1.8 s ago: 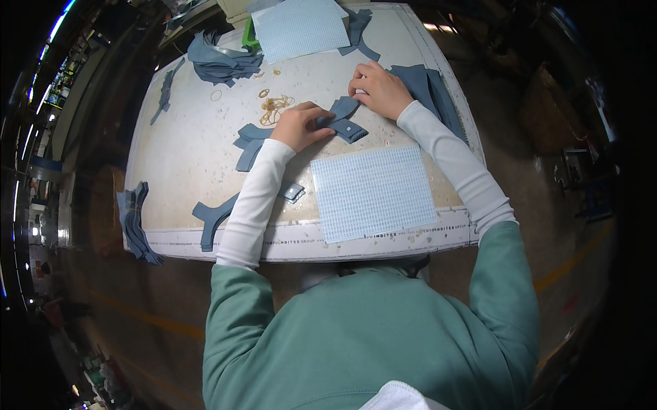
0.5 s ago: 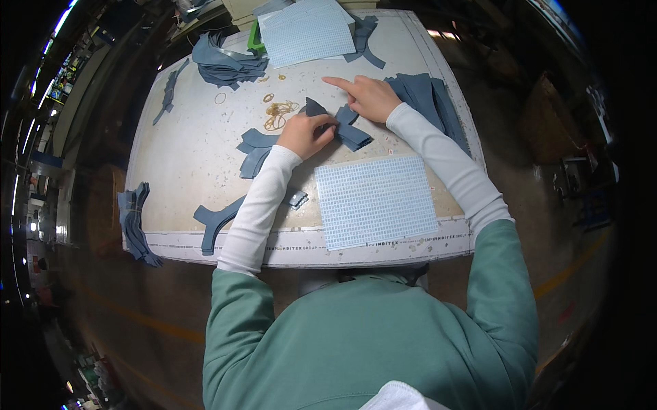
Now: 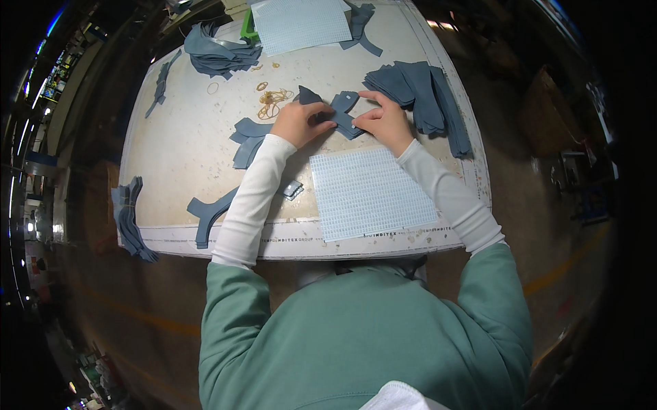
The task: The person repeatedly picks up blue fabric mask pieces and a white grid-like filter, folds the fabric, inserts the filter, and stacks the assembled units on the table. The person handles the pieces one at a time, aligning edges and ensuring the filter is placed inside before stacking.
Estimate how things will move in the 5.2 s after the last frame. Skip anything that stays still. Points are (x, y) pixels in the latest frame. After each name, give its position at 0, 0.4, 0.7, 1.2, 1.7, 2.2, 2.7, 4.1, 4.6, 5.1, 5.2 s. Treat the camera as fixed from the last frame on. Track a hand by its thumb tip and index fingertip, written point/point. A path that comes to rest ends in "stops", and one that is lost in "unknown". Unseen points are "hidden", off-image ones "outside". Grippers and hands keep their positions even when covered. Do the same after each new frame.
left hand: (333, 126)/(331, 110) (332, 123)/(330, 109) (323, 110)/(324, 102) (331, 117)/(327, 108) (324, 110)/(326, 100) (324, 110)/(327, 99) (325, 111)/(330, 102) (336, 125)/(330, 111) (328, 116)/(324, 109) (320, 110)/(322, 91) (322, 115)/(328, 106)
right hand: (353, 121)/(358, 95) (362, 119)/(357, 95) (360, 120)/(360, 94) (361, 119)/(352, 97) (358, 127)/(360, 115) (358, 129)/(360, 111) (367, 103)/(356, 81) (353, 98)/(333, 60) (361, 84)/(339, 44) (352, 93)/(304, 67) (351, 93)/(302, 69)

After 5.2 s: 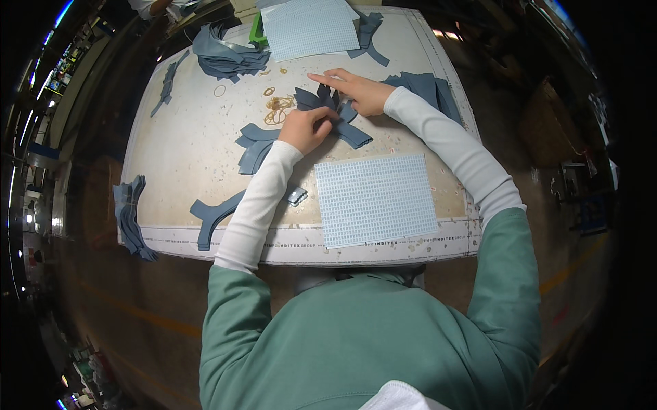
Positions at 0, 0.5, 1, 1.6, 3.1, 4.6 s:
white and blue grid sticker sheet: (376, 201) (376, 201) (376, 201) (376, 201) (376, 201) (375, 187)
thick stack of blue Y-shaped pieces: (337, 123) (336, 124) (340, 122) (340, 123) (252, 140) (233, 198)
left hand: (328, 123)/(334, 114) (338, 134)/(335, 122) (339, 137)/(336, 121) (333, 126)/(335, 114) (207, 182)/(200, 162) (336, 128)/(342, 138)
right hand: (357, 102)/(309, 77) (355, 107)/(346, 63) (361, 135)/(356, 99) (373, 121)/(366, 103) (275, 128)/(276, 124) (371, 148)/(367, 144)

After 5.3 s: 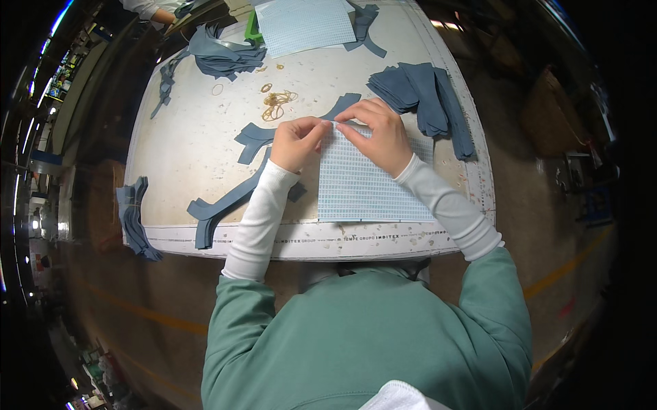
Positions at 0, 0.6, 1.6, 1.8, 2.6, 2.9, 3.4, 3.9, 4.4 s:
white and blue grid sticker sheet: (370, 178) (368, 182) (378, 199) stops
thin stack of blue Y-shaped pieces: (273, 133) (273, 133) (337, 121) stops
left hand: (327, 122)/(331, 128) (323, 124)/(331, 130) (332, 128)/(332, 123) (329, 128)/(333, 119) (331, 129)/(335, 118) (331, 129)/(336, 118) (324, 122)/(335, 97) (323, 126)/(331, 121) (322, 124)/(332, 119)
right hand: (344, 127)/(344, 120) (338, 127)/(332, 114) (358, 128)/(364, 128) (355, 129)/(361, 129) (356, 97)/(355, 97) (354, 97)/(352, 96) (358, 94)/(352, 84) (347, 94)/(335, 84) (360, 128)/(361, 110)

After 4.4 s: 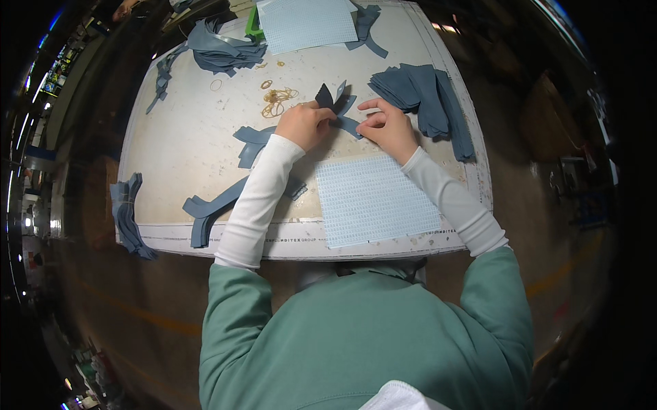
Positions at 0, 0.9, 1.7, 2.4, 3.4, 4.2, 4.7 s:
white and blue grid sticker sheet: (377, 200) (376, 198) (387, 171) stops
thick stack of blue Y-shaped pieces: (235, 191) (235, 191) (235, 191) (235, 191) (235, 191) (252, 197) (202, 178)
thin stack of blue Y-shaped pieces: (337, 118) (327, 118) (323, 77) (326, 78) (246, 174) (263, 160) (196, 150)
left hand: (322, 122)/(332, 117) (316, 122)/(319, 103) (315, 90)/(323, 79) (319, 109)/(319, 94) (236, 168)/(239, 167) (274, 171)/(268, 154) (167, 119)/(182, 120)
right hand: (360, 127)/(362, 110) (386, 158)/(387, 145) (390, 71)/(352, 87) (345, 65)/(340, 61) (271, 186)/(286, 163) (275, 185)/(284, 167) (278, 156)/(289, 161)

